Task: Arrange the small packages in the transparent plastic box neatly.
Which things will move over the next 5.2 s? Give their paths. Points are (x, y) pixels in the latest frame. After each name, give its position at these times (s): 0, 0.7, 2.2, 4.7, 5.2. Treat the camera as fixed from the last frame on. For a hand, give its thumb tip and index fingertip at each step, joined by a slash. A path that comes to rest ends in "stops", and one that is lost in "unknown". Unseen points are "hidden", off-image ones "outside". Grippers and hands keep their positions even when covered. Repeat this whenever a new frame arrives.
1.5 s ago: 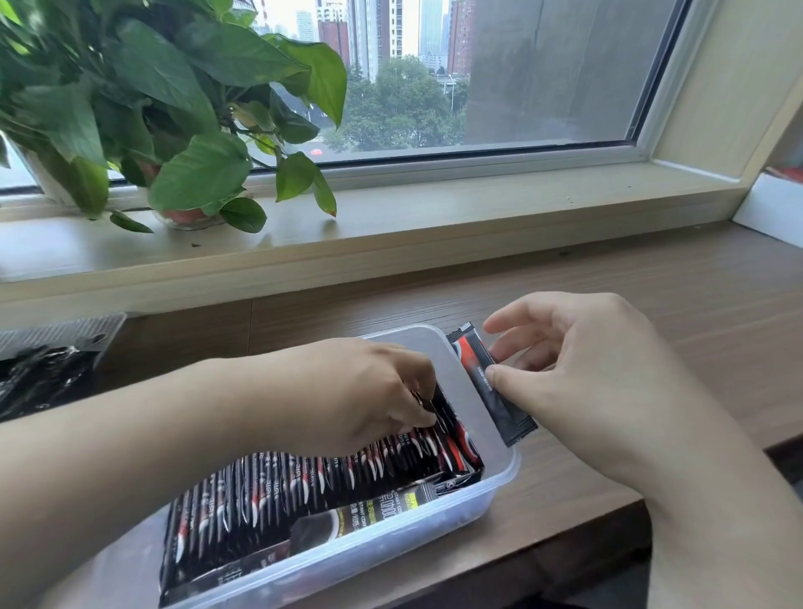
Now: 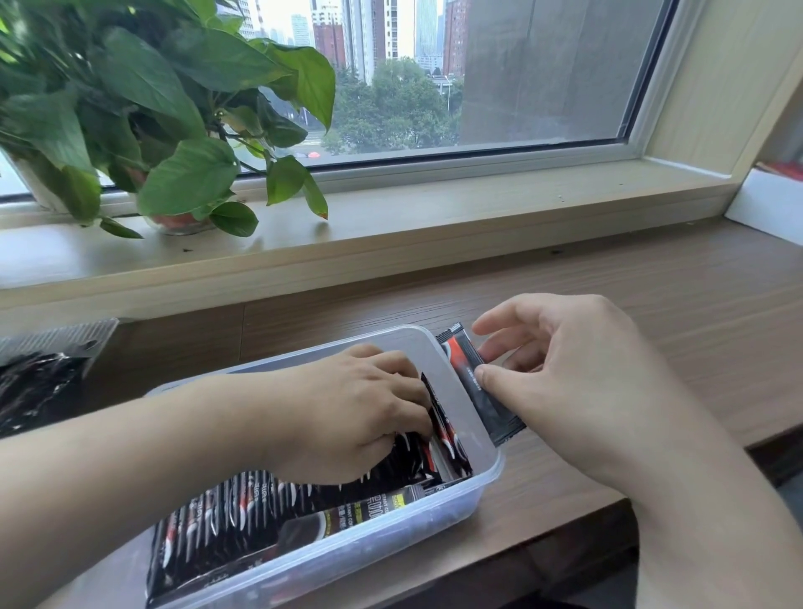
black coffee sachet with yellow label: (345, 517) (345, 517) (345, 517) (289, 551) (264, 565)
left hand: (390, 429)/(431, 439) (408, 405)/(424, 399) (394, 408)/(418, 412) unknown
right hand: (476, 370)/(472, 338) (478, 367)/(473, 338) (446, 348)/(468, 360) (293, 492)/(359, 496) (277, 509)/(382, 520)

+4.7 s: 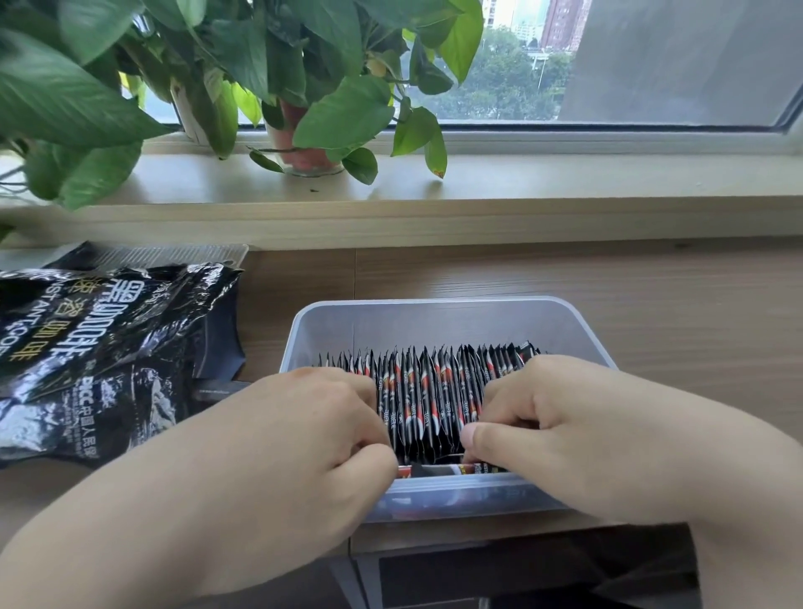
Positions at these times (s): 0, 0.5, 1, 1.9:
black coffee sachet with yellow label: (433, 471) (430, 473) (441, 476) (497, 387)
right hand: (449, 418)/(492, 440) (442, 428)/(548, 459) (476, 445)/(522, 472) (484, 375)/(461, 364)

